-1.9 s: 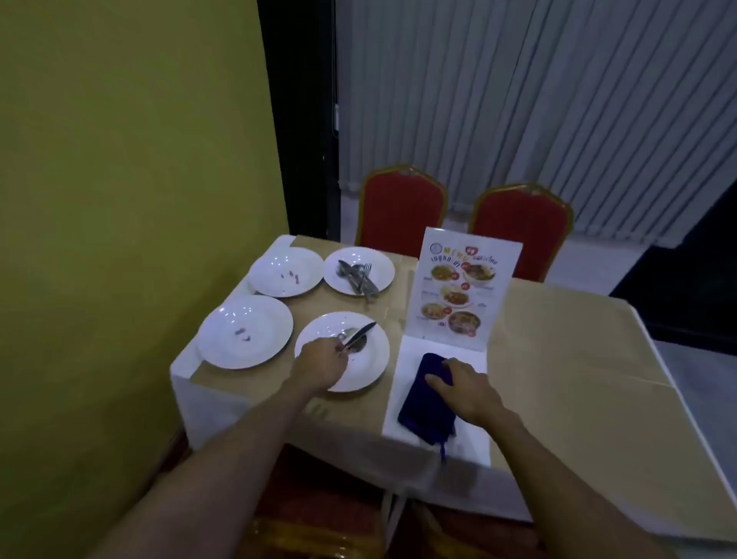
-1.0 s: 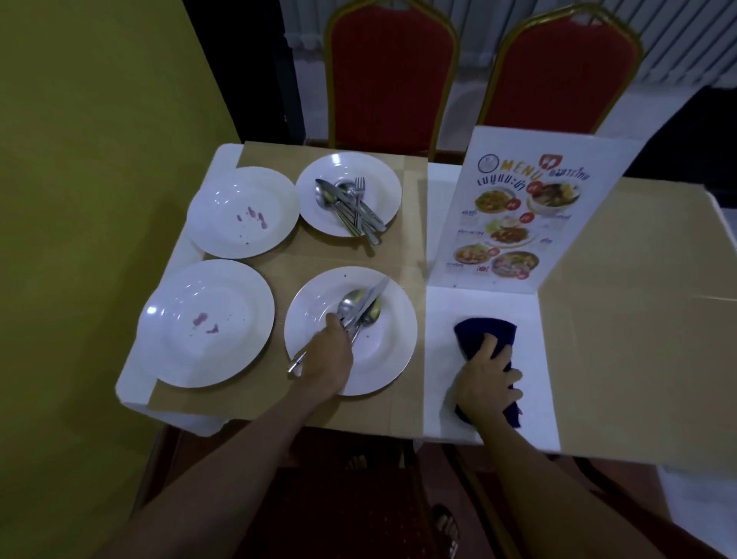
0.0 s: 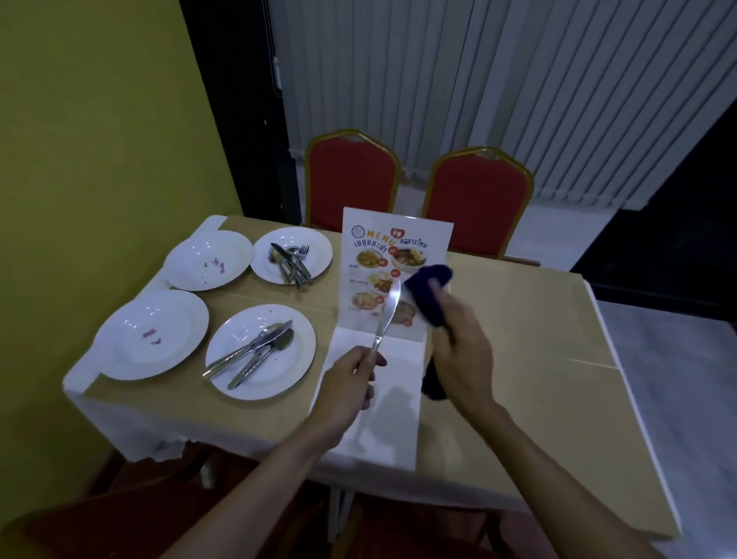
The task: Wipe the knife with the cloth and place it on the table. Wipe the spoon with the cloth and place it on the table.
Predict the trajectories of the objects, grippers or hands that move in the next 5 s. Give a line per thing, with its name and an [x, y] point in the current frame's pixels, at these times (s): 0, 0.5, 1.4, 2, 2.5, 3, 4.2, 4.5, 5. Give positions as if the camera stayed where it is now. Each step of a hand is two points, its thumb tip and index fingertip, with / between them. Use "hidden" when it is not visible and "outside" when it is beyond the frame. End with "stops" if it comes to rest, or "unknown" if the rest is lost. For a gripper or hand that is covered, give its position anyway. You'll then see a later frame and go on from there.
dark blue cloth: [433, 317] [414, 295] [388, 367] [481, 419] [537, 430] [545, 432] [371, 391] [337, 339] [334, 341]
silver table knife: [383, 323] [386, 337] [383, 293] [433, 323] [468, 410] [494, 419] [476, 418] stops
silver spoon: [261, 358] [261, 358] [261, 358] [261, 358] [261, 358] [261, 358] [265, 357] [291, 354] [298, 355]
left hand: [371, 351]/[386, 364] [364, 359]/[377, 380] [388, 255]/[385, 256] [435, 320]/[435, 325] [470, 423]/[455, 408] [492, 474]/[489, 410] [269, 357]/[260, 357] [288, 358]/[298, 367] [297, 356]/[305, 374]
right hand: [437, 332]/[428, 288] [431, 297]/[413, 272] [369, 336]/[374, 330] [465, 395]/[472, 395] [531, 407]/[538, 412] [538, 410]/[546, 410] [358, 380]/[361, 370] [333, 367]/[326, 332] [341, 358]/[319, 322]

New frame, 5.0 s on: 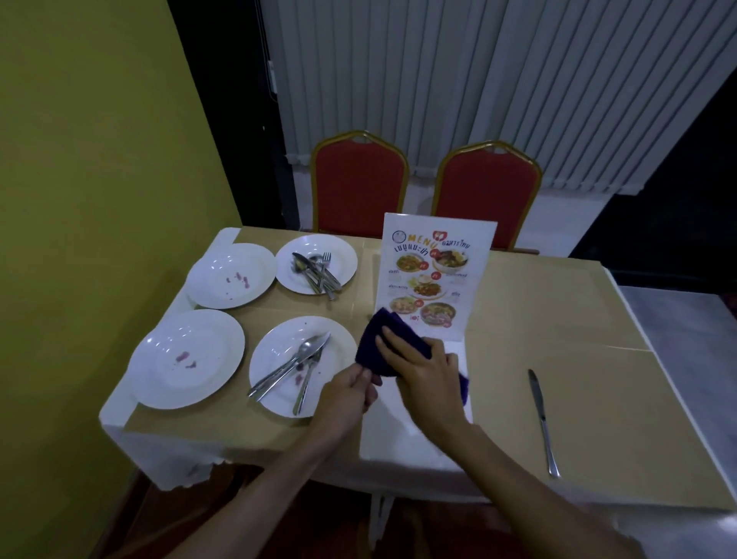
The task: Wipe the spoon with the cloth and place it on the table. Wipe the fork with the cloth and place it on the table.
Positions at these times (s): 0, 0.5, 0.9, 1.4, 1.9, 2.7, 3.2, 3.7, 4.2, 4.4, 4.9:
dark blue cloth: [401, 352] [429, 334] [416, 335] [422, 357] [438, 368] [560, 415] [567, 429] [555, 424] [449, 382] [425, 385] [395, 395]
silver spoon: [367, 370] [380, 367] [377, 373] [405, 319] [417, 316] [500, 355] [497, 419] [493, 416] [494, 436] stops
left hand: [365, 370]/[378, 388] [391, 365]/[395, 366] [387, 364]/[394, 371] [414, 331]/[415, 363] [407, 298]/[404, 302] [503, 353]/[499, 345] [507, 429]/[491, 414] [501, 446]/[493, 401] [295, 368]/[288, 355] [269, 378]/[271, 378] [275, 372]/[265, 382]
right hand: [408, 368]/[384, 333] [433, 353]/[404, 319] [421, 357]/[393, 321] [417, 324]/[402, 321] [416, 338]/[419, 331] [539, 394]/[553, 389] [552, 408]/[560, 404] [540, 405]/[548, 397] [439, 373]/[440, 357] [415, 378]/[417, 361] [378, 384]/[380, 368]

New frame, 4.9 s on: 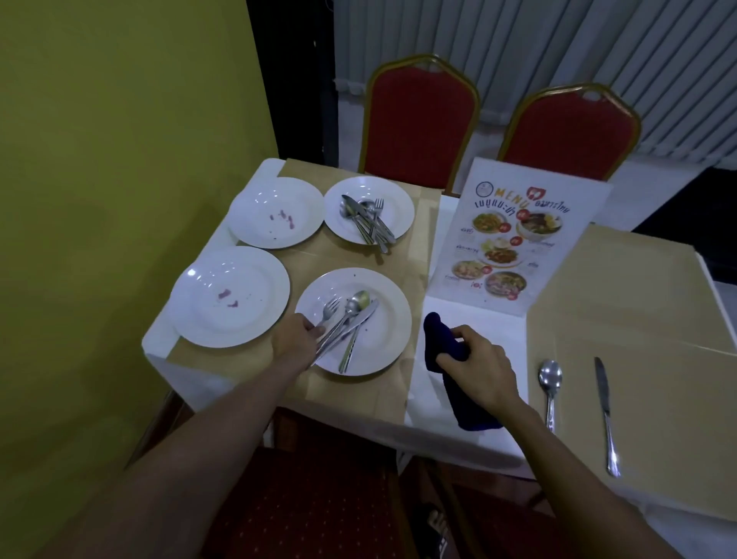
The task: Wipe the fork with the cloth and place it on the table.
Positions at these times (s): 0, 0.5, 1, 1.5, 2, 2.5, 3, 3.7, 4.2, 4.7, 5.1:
dark blue cloth: [459, 371] [454, 313] [524, 301] [522, 328] [532, 351] [565, 387] [656, 425] [645, 421] [652, 426] [680, 439] [679, 438]
silver spoon: [550, 395] [550, 395] [550, 395] [550, 395] [550, 395] [550, 395] [550, 395] [572, 400] [546, 398] stops
silver fork: [321, 320] [409, 343] [467, 331] [492, 308] [506, 324] [547, 300] [576, 404] [578, 415] [573, 411] [571, 400] [573, 410]
left hand: [322, 325]/[312, 334] [411, 333]/[429, 353] [463, 337]/[467, 356] [485, 326]/[497, 350] [514, 274]/[509, 274] [557, 286]/[548, 286] [580, 413]/[576, 400] [550, 448]/[548, 417] [579, 460]/[574, 415] [608, 473]/[598, 416] [619, 466]/[604, 416]
right hand: [441, 357]/[444, 338] [462, 339]/[432, 297] [525, 323]/[501, 277] [535, 296]/[517, 289] [504, 316]/[506, 306] [547, 354]/[548, 355] [646, 394]/[651, 398] [636, 394]/[641, 391] [646, 399]/[650, 398] [674, 411]/[678, 413] [673, 411]/[677, 411]

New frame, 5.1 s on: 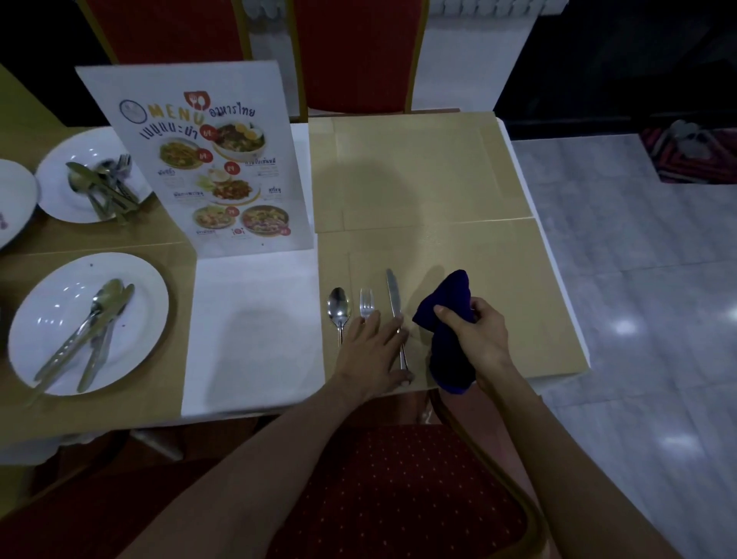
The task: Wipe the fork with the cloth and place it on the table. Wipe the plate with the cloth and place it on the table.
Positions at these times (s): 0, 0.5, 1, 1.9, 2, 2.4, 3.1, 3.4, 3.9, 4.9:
dark blue cloth: [449, 330] [437, 327] [156, 308] outside outside outside outside outside outside [142, 294]
silver table knife: [398, 325] [374, 337] stops
white plate: outside outside outside outside outside outside outside outside outside [133, 336]
left hand: [411, 373]/[402, 326] [383, 363]/[380, 314] [81, 347]/[53, 305] outside outside outside outside outside outside outside
right hand: [437, 305]/[449, 302] [426, 308]/[435, 301] [136, 310]/[141, 286] outside outside outside outside outside outside [141, 307]/[97, 238]

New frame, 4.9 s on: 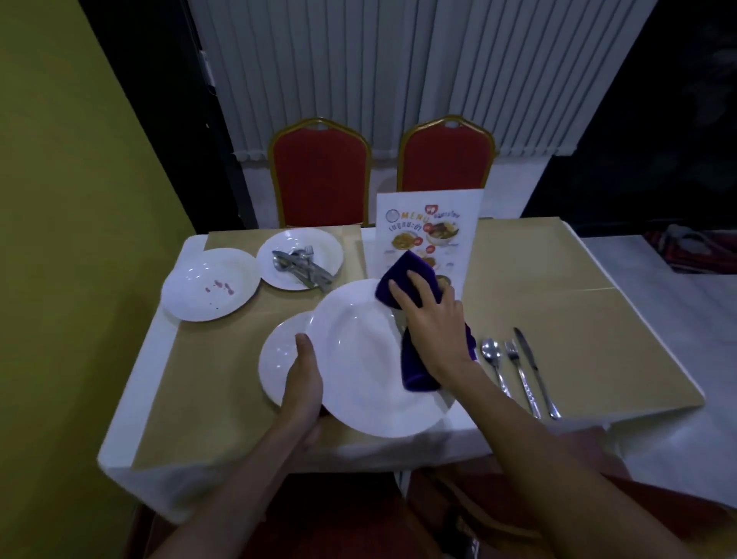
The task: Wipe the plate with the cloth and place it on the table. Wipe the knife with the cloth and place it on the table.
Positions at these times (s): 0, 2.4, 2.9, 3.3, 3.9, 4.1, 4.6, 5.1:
dark blue cloth: [423, 319] [487, 344] [524, 349] [523, 352] [484, 327] [476, 313] [504, 301] [532, 286]
white plate: [385, 357] [596, 344] stops
white plate: [302, 361] [377, 374] [430, 357] [423, 359] stops
silver table knife: hidden [359, 379] [421, 372] [421, 365] [456, 344] [460, 339] [472, 325] [498, 303]
silver spoon: hidden [378, 351] [438, 339] [457, 335] stops
left hand: [301, 332]/[329, 336] [380, 420]/[365, 410] [453, 401]/[462, 407] [411, 371]/[405, 359] [466, 336]/[480, 345] [467, 323]/[482, 331] [488, 318]/[500, 316] [503, 321]/[517, 318]
right hand: [417, 329]/[400, 283] [487, 327]/[480, 305] [525, 336]/[517, 312] [521, 338]/[510, 316] [494, 342]/[471, 311] [499, 343]/[472, 306] [515, 318]/[494, 289] [533, 271]/[518, 254]

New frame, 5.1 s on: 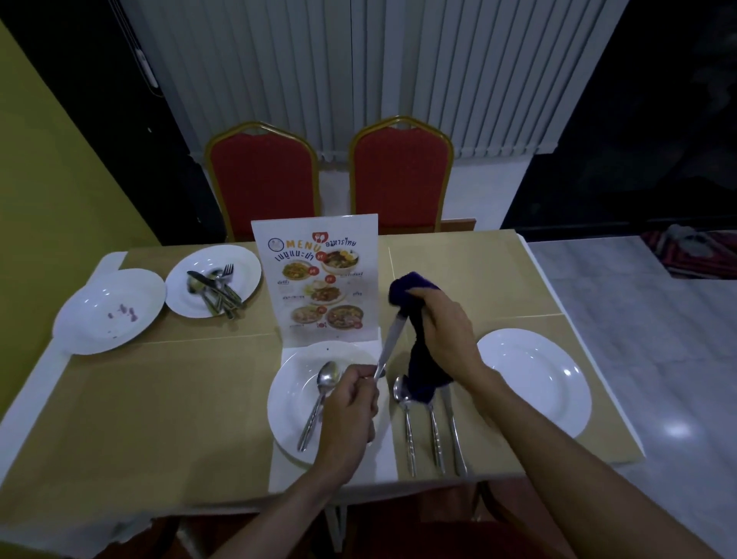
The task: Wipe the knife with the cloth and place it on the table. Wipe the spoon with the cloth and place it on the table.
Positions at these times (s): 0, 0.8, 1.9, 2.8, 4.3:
dark blue cloth: [421, 332] [436, 362] [499, 291] [472, 289] [388, 352]
silver table knife: [388, 348] [420, 301] [436, 268] [424, 268] [421, 266]
silver spoon: [319, 402] [319, 402] hidden hidden [351, 376]
left hand: [370, 379]/[383, 377] [419, 289]/[417, 290] [447, 272]/[444, 286] [424, 277]/[419, 257] [358, 371]/[372, 382]
right hand: [424, 314]/[408, 294] [411, 330]/[413, 335] [482, 274]/[490, 268] [456, 274]/[463, 267] [400, 392]/[373, 350]

